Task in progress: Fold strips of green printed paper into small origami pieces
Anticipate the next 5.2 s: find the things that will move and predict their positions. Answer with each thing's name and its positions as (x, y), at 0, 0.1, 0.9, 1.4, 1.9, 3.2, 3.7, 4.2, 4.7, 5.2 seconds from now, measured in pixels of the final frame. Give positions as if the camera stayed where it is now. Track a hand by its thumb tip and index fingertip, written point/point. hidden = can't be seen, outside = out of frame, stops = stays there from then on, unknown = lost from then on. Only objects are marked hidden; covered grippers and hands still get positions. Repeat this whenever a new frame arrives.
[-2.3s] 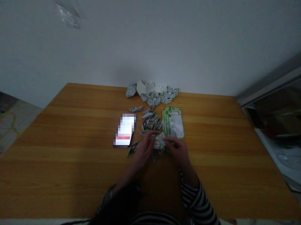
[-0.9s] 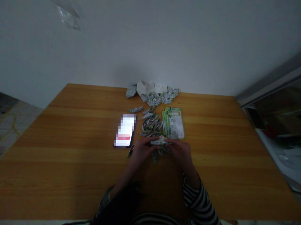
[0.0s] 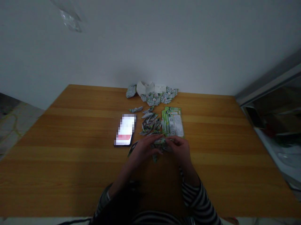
folded green and white paper piece: (160, 142) (161, 143) (162, 141) (165, 140) (164, 142) (162, 143) (164, 144) (162, 141) (161, 139) (168, 141)
left hand: (160, 149)/(163, 137) (157, 148)/(164, 138) (158, 145)/(162, 140) (161, 143)/(164, 138) (162, 146)/(163, 140) (160, 143)/(161, 146) (158, 144)/(164, 135) (162, 140)/(162, 146) (161, 138)/(160, 142) (164, 140)/(169, 140)
right hand: (166, 141)/(165, 140) (167, 140)/(165, 140) (162, 144)/(163, 144) (163, 143)/(164, 142) (164, 145)/(166, 144) (167, 139)/(165, 147) (170, 136)/(165, 137) (165, 139)/(164, 140) (166, 139)/(162, 136) (167, 140)/(164, 136)

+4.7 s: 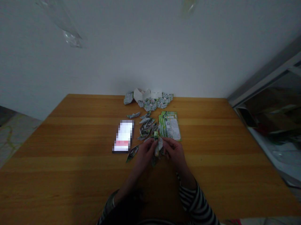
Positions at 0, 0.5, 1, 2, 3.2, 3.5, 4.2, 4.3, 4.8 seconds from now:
folded green and white paper piece: (159, 143) (165, 145) (162, 142) (160, 142) (161, 142) (163, 146) (163, 146) (160, 145) (163, 143)
left hand: (158, 142)/(158, 146) (162, 144)/(166, 143) (161, 144)/(165, 139) (158, 146)/(161, 136) (155, 141)/(156, 137) (157, 143)/(161, 140) (159, 147)/(163, 139) (157, 147)/(161, 138) (159, 148)/(164, 138)
right hand: (163, 142)/(160, 140) (164, 143)/(161, 140) (166, 143)/(162, 134) (163, 145)/(163, 141) (158, 147)/(161, 138) (167, 147)/(164, 146) (168, 147)/(160, 140) (166, 147)/(160, 140) (162, 143)/(164, 138)

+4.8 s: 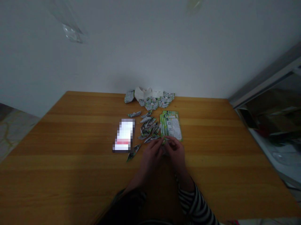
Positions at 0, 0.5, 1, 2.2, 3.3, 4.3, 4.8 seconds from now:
folded green and white paper piece: (165, 143) (161, 145) (161, 145) (162, 148) (163, 146) (161, 149) (158, 147)
left hand: (161, 148)/(165, 138) (160, 145)/(162, 140) (159, 146)/(161, 145) (159, 153)/(162, 145) (159, 144)/(159, 138) (157, 143)/(158, 142) (157, 141)/(158, 142)
right hand: (164, 143)/(165, 138) (165, 146)/(162, 140) (163, 146)/(162, 147) (166, 152)/(164, 147) (168, 144)/(167, 148) (164, 147)/(164, 138) (164, 154)/(167, 136)

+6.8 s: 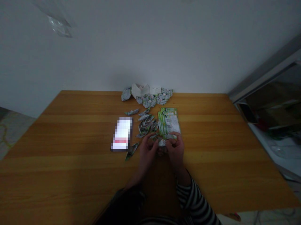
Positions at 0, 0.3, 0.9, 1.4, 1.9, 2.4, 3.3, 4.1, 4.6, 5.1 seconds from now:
left hand: (160, 140)/(157, 135) (160, 140)/(159, 137) (157, 141)/(156, 135) (163, 147)/(168, 147) (162, 149)/(165, 140) (157, 143)/(161, 138) (158, 143)/(160, 144) (160, 143)/(159, 143) (157, 144)/(162, 144) (158, 150)/(159, 147)
right hand: (165, 140)/(170, 135) (158, 144)/(159, 138) (158, 143)/(159, 137) (163, 140)/(159, 134) (162, 145)/(159, 134) (165, 143)/(159, 143) (161, 142)/(158, 145) (162, 142)/(160, 143) (175, 137)/(170, 139) (168, 147)/(165, 144)

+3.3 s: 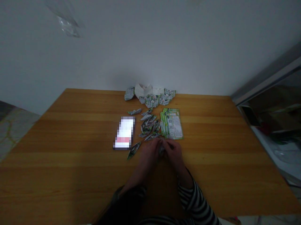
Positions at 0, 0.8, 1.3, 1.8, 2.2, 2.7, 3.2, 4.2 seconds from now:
folded green and white paper piece: (162, 146) (163, 142) (168, 143) (164, 146) (165, 147) (164, 145) (163, 143) (160, 144)
left hand: (160, 143)/(162, 144) (162, 143)/(161, 143) (159, 144)/(164, 144) (160, 150)/(161, 147) (160, 150)/(162, 148) (160, 146)/(161, 146) stops
right hand: (163, 142)/(160, 145) (164, 142)/(162, 143) (177, 137)/(172, 140) (170, 147)/(168, 144) (168, 150)/(164, 147) (167, 146)/(163, 145) (166, 143)/(164, 145) (165, 139)/(164, 148)

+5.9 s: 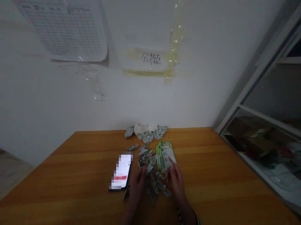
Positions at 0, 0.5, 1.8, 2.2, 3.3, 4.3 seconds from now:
folded green and white paper piece: (150, 167) (146, 172) stops
green printed paper sheet: (169, 157) (169, 157) (170, 157) (152, 170) (160, 179) (163, 178)
left hand: (147, 170)/(148, 167) (133, 168)/(131, 161) (139, 167)/(140, 164) (144, 163)/(153, 163) (151, 169)/(158, 170) (157, 176)/(160, 174)
right hand: (171, 167)/(168, 159) (171, 173)/(168, 163) (181, 163)/(179, 160) (165, 178)/(159, 178) (168, 174)/(171, 179) (170, 175)/(175, 181)

